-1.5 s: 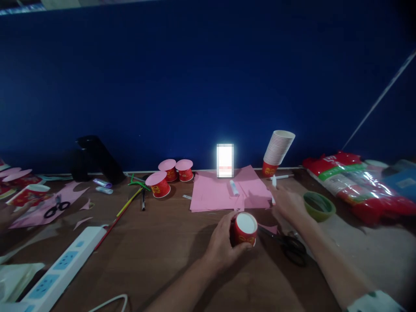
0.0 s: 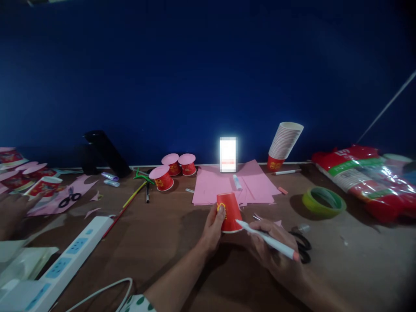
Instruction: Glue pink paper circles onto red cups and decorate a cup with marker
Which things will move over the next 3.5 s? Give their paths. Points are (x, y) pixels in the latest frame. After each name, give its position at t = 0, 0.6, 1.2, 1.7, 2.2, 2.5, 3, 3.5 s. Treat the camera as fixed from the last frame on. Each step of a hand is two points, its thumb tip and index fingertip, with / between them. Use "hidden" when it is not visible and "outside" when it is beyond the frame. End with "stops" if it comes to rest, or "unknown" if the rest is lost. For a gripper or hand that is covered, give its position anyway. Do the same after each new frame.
white marker with pink end: (267, 239) (268, 237) (270, 219) (263, 225) stops
right hand: (256, 234)/(252, 230) (257, 230)/(251, 226) (252, 214)/(253, 213) (248, 219)/(245, 218) stops

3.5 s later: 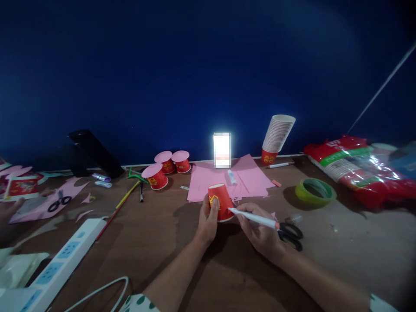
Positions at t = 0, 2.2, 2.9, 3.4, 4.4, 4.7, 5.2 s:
red paper cup: (221, 203) (219, 205) (220, 206) (218, 195) (222, 202) stops
white marker with pink end: (254, 218) (256, 212) (266, 206) (262, 223) (253, 228) stops
left hand: (217, 198)/(219, 196) (209, 198)/(221, 200) (211, 197)/(222, 198) (208, 187)/(221, 189) (211, 191)/(224, 195) stops
right hand: (241, 214)/(237, 214) (242, 210)/(240, 213) (250, 205)/(249, 208) (251, 217)/(248, 212) (242, 225)/(238, 219) (242, 225)/(236, 219) (242, 220)/(237, 219)

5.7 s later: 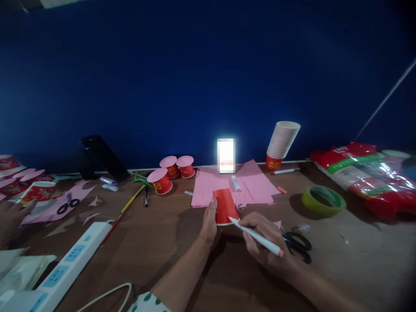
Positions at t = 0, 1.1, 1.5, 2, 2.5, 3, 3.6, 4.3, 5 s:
white marker with pink end: (256, 236) (261, 227) (264, 226) (263, 234) (263, 235) (264, 229) (262, 232) (264, 223) (266, 222)
left hand: (215, 197)/(227, 202) (216, 198)/(228, 202) (219, 200)/(228, 205) (225, 201)/(231, 204) (224, 201)/(229, 203) (222, 201)/(228, 205) (226, 203)/(230, 203) (220, 201)/(226, 205) (216, 200)/(226, 203)
right hand: (247, 231)/(241, 229) (250, 223)/(247, 225) (252, 222)/(248, 225) (251, 227)/(248, 232) (250, 226)/(248, 235) (253, 223)/(250, 230) (251, 225)/(250, 236) (252, 219)/(253, 227) (256, 217)/(256, 226)

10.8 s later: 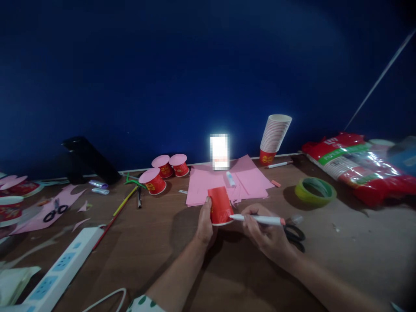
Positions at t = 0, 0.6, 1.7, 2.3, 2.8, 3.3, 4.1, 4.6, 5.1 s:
white marker with pink end: (257, 219) (255, 224) (258, 220) (257, 222) (257, 225) stops
left hand: (210, 196)/(223, 199) (210, 196)/(224, 201) (213, 198)/(223, 202) (212, 198)/(224, 201) (213, 197)/(224, 203) (214, 198)/(223, 203) (218, 199)/(224, 205) stops

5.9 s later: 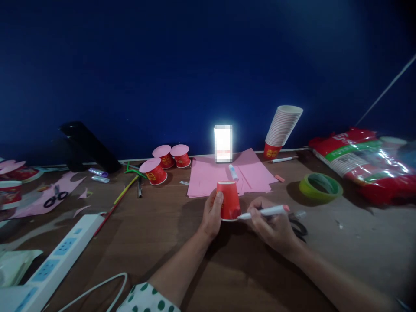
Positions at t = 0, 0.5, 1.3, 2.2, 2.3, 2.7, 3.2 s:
left hand: (224, 191)/(230, 196) (214, 190)/(221, 196) (212, 188)/(222, 194) (217, 190)/(222, 197) stops

